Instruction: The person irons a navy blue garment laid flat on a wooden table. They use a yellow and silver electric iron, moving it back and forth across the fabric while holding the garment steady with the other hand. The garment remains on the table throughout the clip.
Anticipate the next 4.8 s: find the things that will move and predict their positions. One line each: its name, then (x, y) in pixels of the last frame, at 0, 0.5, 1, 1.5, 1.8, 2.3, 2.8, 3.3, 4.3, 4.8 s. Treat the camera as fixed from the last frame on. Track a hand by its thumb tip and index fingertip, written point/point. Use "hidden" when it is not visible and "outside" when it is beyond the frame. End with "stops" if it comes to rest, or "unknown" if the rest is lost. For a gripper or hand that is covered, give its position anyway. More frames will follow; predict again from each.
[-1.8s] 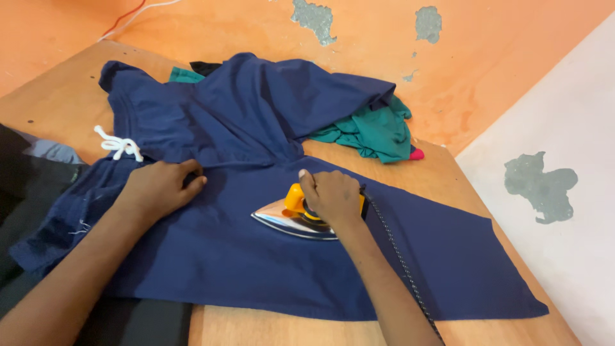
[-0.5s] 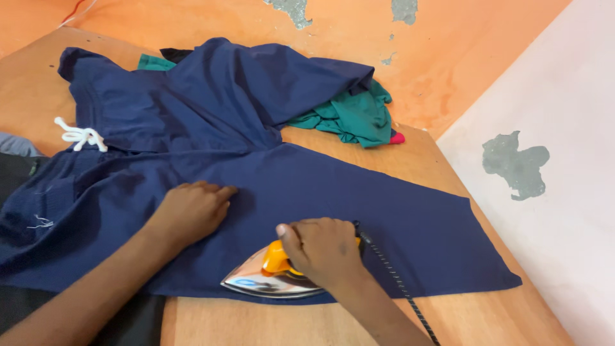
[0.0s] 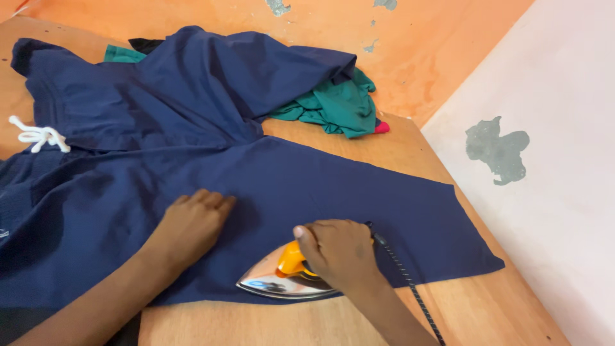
yellow and silver electric iron: (302, 271) (340, 270) (404, 265) (456, 256) (463, 261) (441, 251) (435, 245) (429, 224) (405, 195) (374, 188)
left hand: (221, 219)/(228, 204) (245, 229)/(238, 206) (242, 229)/(235, 204) (240, 229)/(236, 198) (244, 230)/(239, 199) (240, 232)/(236, 201) (239, 232)/(236, 201) (240, 234)/(236, 201) (208, 197)/(199, 188) (207, 193)/(199, 188)
right hand: (301, 227)/(309, 240) (347, 229)/(353, 243) (417, 226)/(420, 240) (471, 220)/(473, 240) (470, 238)/(476, 234) (455, 218)/(457, 231) (449, 214)/(448, 223) (442, 193)/(439, 203) (414, 174)/(416, 179) (383, 164)/(387, 169)

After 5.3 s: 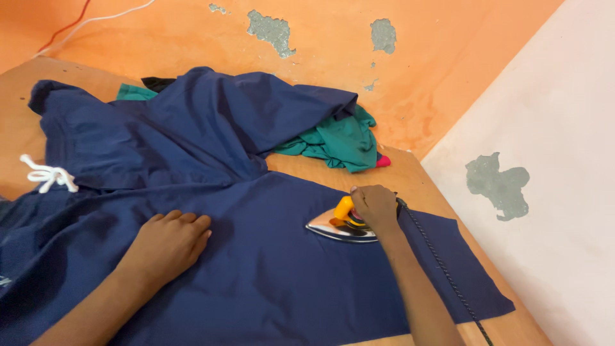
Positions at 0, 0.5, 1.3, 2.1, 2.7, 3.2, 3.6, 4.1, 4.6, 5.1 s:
yellow and silver electric iron: (350, 219) (325, 213) (291, 200) (275, 200) (243, 208) (225, 214) (226, 218) (251, 246) (253, 272) (291, 283)
left hand: (208, 235)/(201, 229) (207, 234)/(201, 229) (209, 235)/(199, 228) (132, 204)/(135, 195) (149, 214)/(138, 197) (150, 211)/(141, 196) (147, 210)/(142, 195) (144, 207)/(142, 193) (190, 219)/(193, 193) (212, 248)/(221, 228)
right hand: (358, 189)/(363, 199) (330, 181)/(337, 195) (289, 164)/(299, 176) (270, 159)/(279, 174) (236, 168)/(251, 185) (220, 172)/(236, 190) (219, 177)/(235, 194) (247, 208)/(263, 222) (249, 232)/(263, 245) (289, 242)/(304, 261)

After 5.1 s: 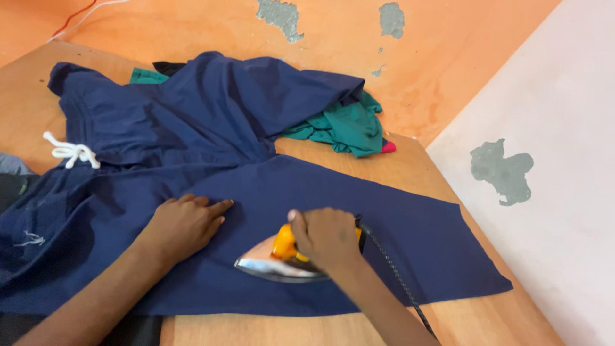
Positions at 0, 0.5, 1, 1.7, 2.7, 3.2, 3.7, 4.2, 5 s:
yellow and silver electric iron: (296, 254) (295, 273) (345, 274) (370, 287) (465, 269) (432, 261) (395, 266) (372, 253) (349, 215)
left hand: (220, 219)/(229, 201) (216, 217)/(225, 200) (244, 236)/(248, 219) (250, 244)/(259, 220) (249, 244)/(259, 219) (250, 243)/(259, 219) (243, 233)/(255, 216) (243, 234)/(254, 217) (228, 226)/(238, 206)
right hand: (294, 215)/(309, 234) (298, 232)/(309, 249) (348, 230)/(357, 248) (388, 251)/(389, 264) (480, 239)/(476, 250) (442, 227)/(444, 240) (404, 235)/(412, 245) (381, 219)/(387, 234) (354, 181)/(362, 188)

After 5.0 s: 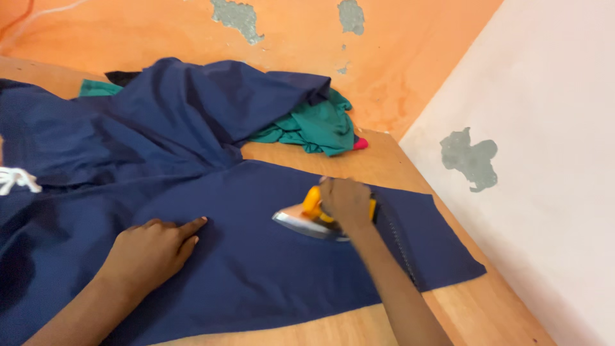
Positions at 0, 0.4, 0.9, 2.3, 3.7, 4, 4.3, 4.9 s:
yellow and silver electric iron: (321, 214) (303, 222) (333, 217) (416, 208) (337, 186) (302, 192) (285, 182) (262, 197)
left hand: (195, 242)/(204, 219) (194, 226)/(187, 220) (212, 210)/(203, 205) (205, 212)/(203, 196) (210, 208)/(206, 200) (210, 208)/(206, 200) (211, 209)/(208, 198) (157, 191)/(162, 181)
right hand: (323, 181)/(331, 186) (305, 187)/(316, 202) (337, 188)/(344, 198) (418, 184)/(423, 191) (337, 157)/(342, 158) (302, 159)/(310, 170) (284, 158)/(291, 157) (262, 162)/(275, 176)

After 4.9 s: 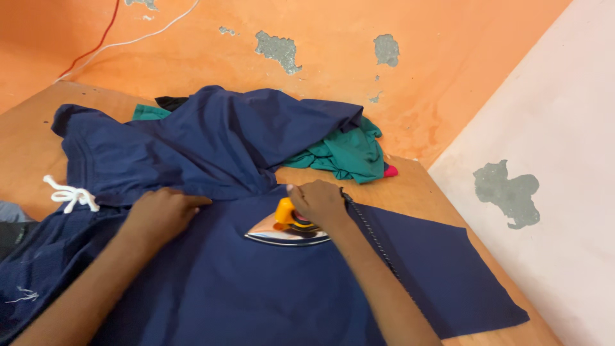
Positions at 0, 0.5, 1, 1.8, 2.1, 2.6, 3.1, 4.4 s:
yellow and silver electric iron: (294, 221) (323, 233) (331, 273) (368, 284) (344, 286) (310, 246) (297, 218) (265, 259)
left hand: (199, 209)/(204, 200) (183, 207)/(190, 195) (180, 203)/(188, 190) (181, 201)/(187, 188) (188, 206)/(185, 195) (169, 223)/(171, 214) (172, 225)/(169, 214) (166, 226)/(167, 216)
right hand: (296, 187)/(308, 202) (326, 211)/(335, 209) (338, 243)/(347, 245) (369, 254)/(380, 255) (347, 255)/(359, 258) (311, 205)/(324, 226) (295, 192)/(300, 182) (260, 219)/(281, 235)

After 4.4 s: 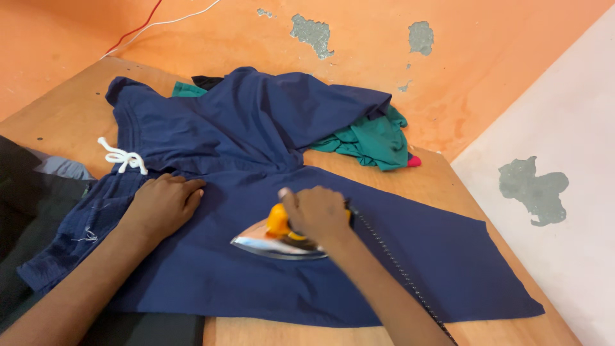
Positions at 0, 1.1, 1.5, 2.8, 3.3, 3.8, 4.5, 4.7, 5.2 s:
yellow and silver electric iron: (289, 233) (330, 283) (335, 285) (508, 280) (498, 263) (473, 246) (453, 223) (420, 233) (385, 214)
left hand: (199, 193)/(200, 184) (194, 190)/(196, 181) (258, 233)/(261, 214) (247, 240)/(251, 218) (245, 241)/(248, 217) (244, 245)/(248, 221) (238, 247)/(243, 222) (240, 244)/(246, 218) (248, 239)/(257, 214)
right hand: (287, 194)/(306, 212) (337, 245)/(352, 258) (343, 248)/(357, 264) (519, 246)/(515, 267) (510, 231)/(507, 248) (482, 226)/(488, 228) (456, 209)/(464, 200) (430, 200)/(434, 212) (394, 184)/(399, 193)

